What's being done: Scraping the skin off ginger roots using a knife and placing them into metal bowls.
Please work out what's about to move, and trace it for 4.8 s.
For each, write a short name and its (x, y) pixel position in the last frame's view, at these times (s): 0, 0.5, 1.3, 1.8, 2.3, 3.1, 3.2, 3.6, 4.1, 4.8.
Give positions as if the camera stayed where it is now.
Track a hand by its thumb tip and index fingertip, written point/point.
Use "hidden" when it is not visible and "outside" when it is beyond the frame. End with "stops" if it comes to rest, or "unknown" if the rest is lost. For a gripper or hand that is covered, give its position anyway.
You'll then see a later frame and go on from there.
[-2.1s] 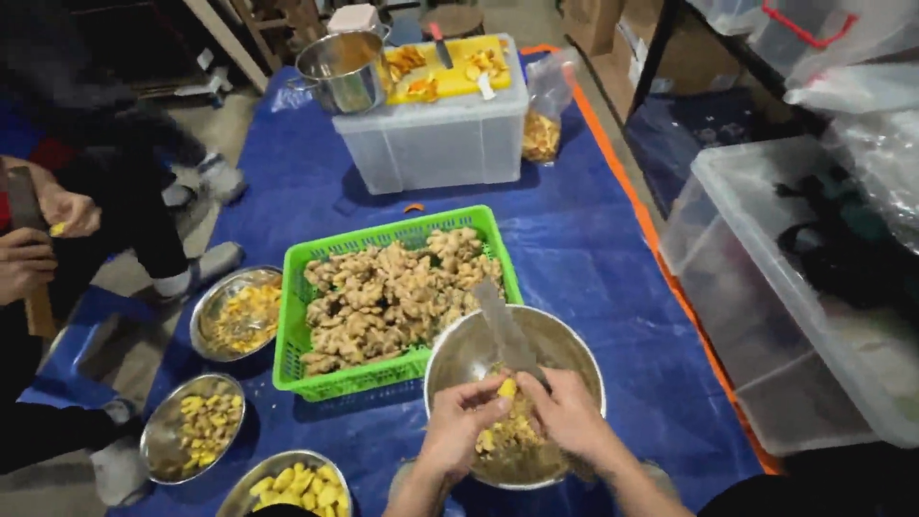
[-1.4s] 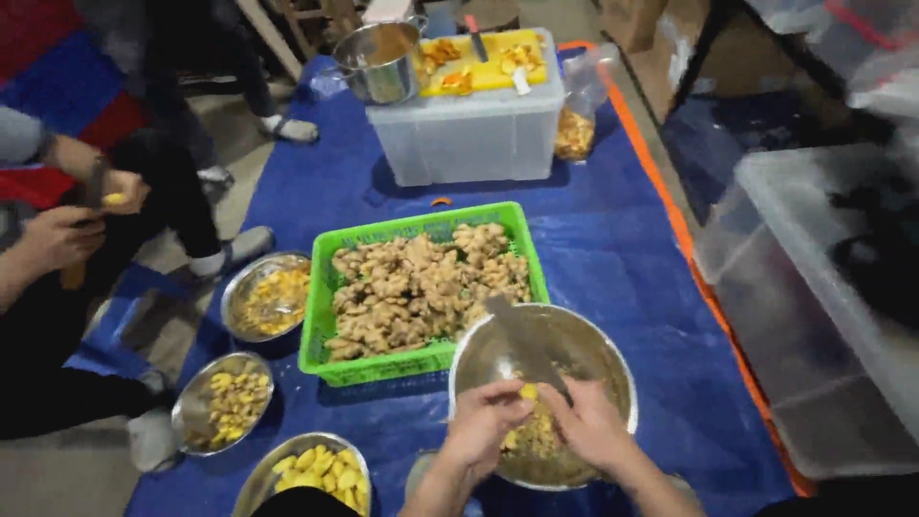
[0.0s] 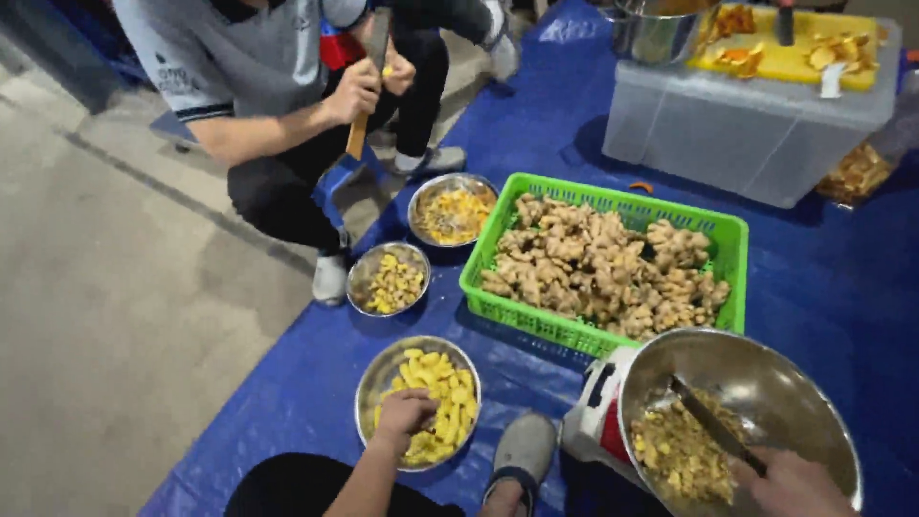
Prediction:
long knife with wooden handle: (737, 447) (696, 449) (727, 479) (744, 485) (793, 465) (771, 440) (755, 435) (746, 420) (750, 414) (762, 415)
left hand: (437, 405)/(433, 394) (374, 294)/(358, 296) (654, 443)/(650, 429) (665, 434)/(658, 425) (705, 409)/(701, 402) (717, 425)/(706, 416) (719, 425)/(711, 417) (717, 430)/(713, 422) (707, 424)/(704, 419) (711, 424)/(706, 411)
right hand: (729, 458)/(738, 456) (708, 457)/(713, 443) (768, 493)/(751, 471) outside/(753, 488) (803, 507)/(796, 464) (767, 465)/(763, 456) (762, 462)/(747, 420) (746, 428)/(733, 443) (742, 422)/(733, 454) (753, 416)/(741, 464)

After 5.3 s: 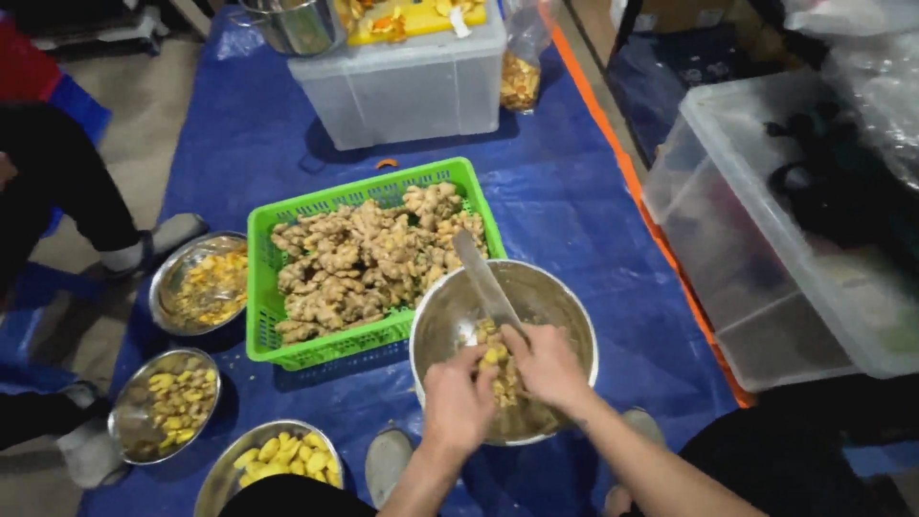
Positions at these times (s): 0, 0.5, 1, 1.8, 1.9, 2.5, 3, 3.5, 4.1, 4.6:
long knife with wooden handle: (505, 319) (520, 311) (496, 319) (489, 348) (488, 350) (498, 319) (498, 320) (501, 308) (491, 331) (502, 318)
left hand: (485, 371)/(491, 351) (485, 370)/(491, 361) (476, 344)/(472, 347) (492, 374)/(477, 358) (492, 377)/(474, 359) (490, 360)/(477, 345) (488, 356)/(477, 346) (487, 358)/(479, 350) (484, 371)/(476, 352) (485, 376)/(480, 356)
right hand: (505, 328)/(516, 369) (510, 323)/(504, 343) (500, 328)/(515, 355) (496, 353)/(472, 321) (494, 357)/(473, 320) (500, 332)/(511, 357) (499, 328)/(505, 345) (502, 328)/(489, 321) (492, 335)/(503, 358) (498, 332)/(512, 364)

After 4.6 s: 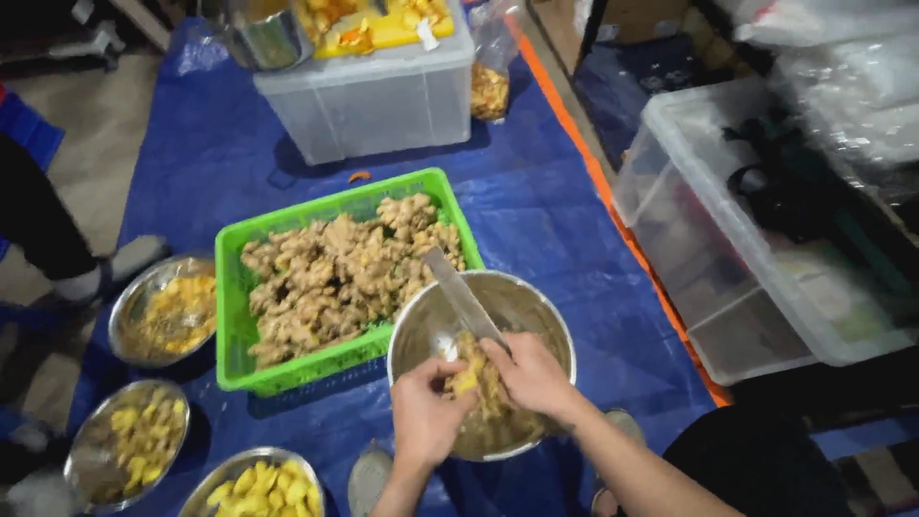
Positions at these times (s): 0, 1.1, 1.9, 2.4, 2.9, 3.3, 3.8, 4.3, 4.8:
long knife with wooden handle: (485, 332) (472, 362) (488, 338) (471, 355) (470, 360) (476, 356) (507, 333) (499, 328) (489, 345)
left hand: (471, 392)/(465, 371) (466, 398)/(450, 379) (462, 389)/(447, 370) (457, 387)/(453, 378) (457, 392)/(463, 383) (453, 384)/(461, 371) (451, 381)/(461, 377) (470, 388)/(460, 360) (475, 382)/(466, 371)
right hand: (482, 346)/(497, 378) (477, 368)/(464, 364) (483, 346)/(490, 374) (472, 361)/(486, 383) (476, 364)/(483, 382) (476, 358)/(466, 374) (498, 339)/(490, 366) (479, 349)/(483, 356) (485, 356)/(473, 337)

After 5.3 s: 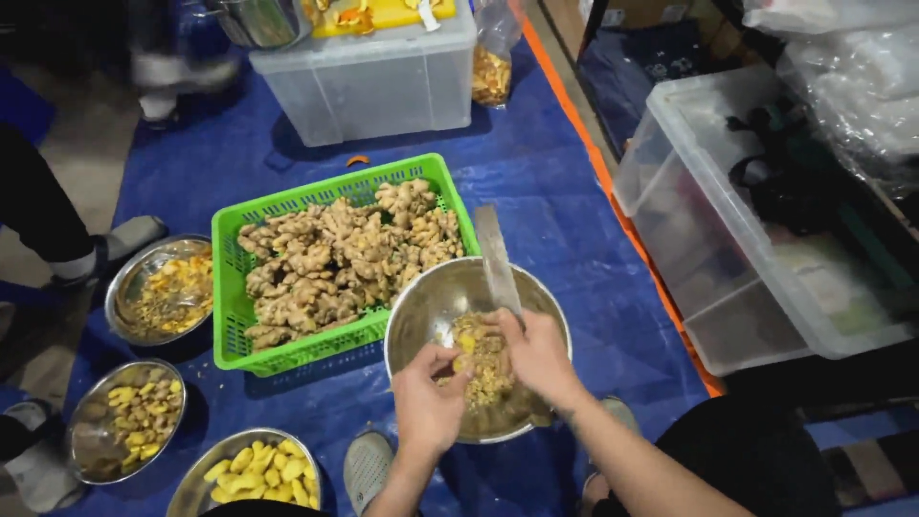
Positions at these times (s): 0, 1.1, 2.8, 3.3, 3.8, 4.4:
long knife with wooden handle: (507, 304) (488, 322) hidden hidden hidden (474, 303)
knobby ginger piece: (464, 352) (466, 352) hidden hidden (435, 299) (429, 326)
right hand: (497, 312)/(480, 321) (483, 330)/(496, 361) unknown

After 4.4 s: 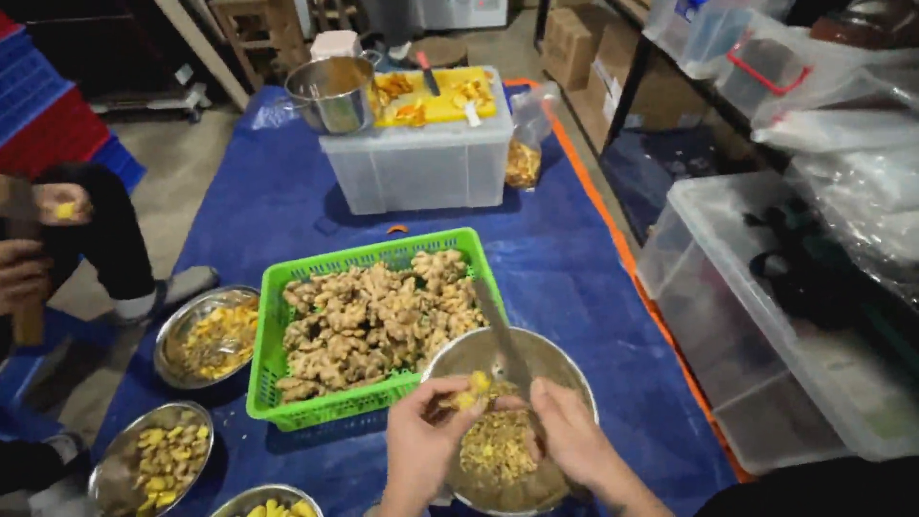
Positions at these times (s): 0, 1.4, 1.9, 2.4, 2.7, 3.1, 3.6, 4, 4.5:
long knife with wooden handle: (515, 371) (504, 402) (506, 394) (507, 388) (507, 384) (519, 380) (504, 395) (496, 403) (516, 399)
knobby ginger piece: (472, 389) (472, 410) (480, 402) (491, 391) (489, 397) (469, 393) (467, 397) (469, 407) (468, 407)
right hand: (531, 383)/(505, 407) (516, 414)/(508, 359) unknown

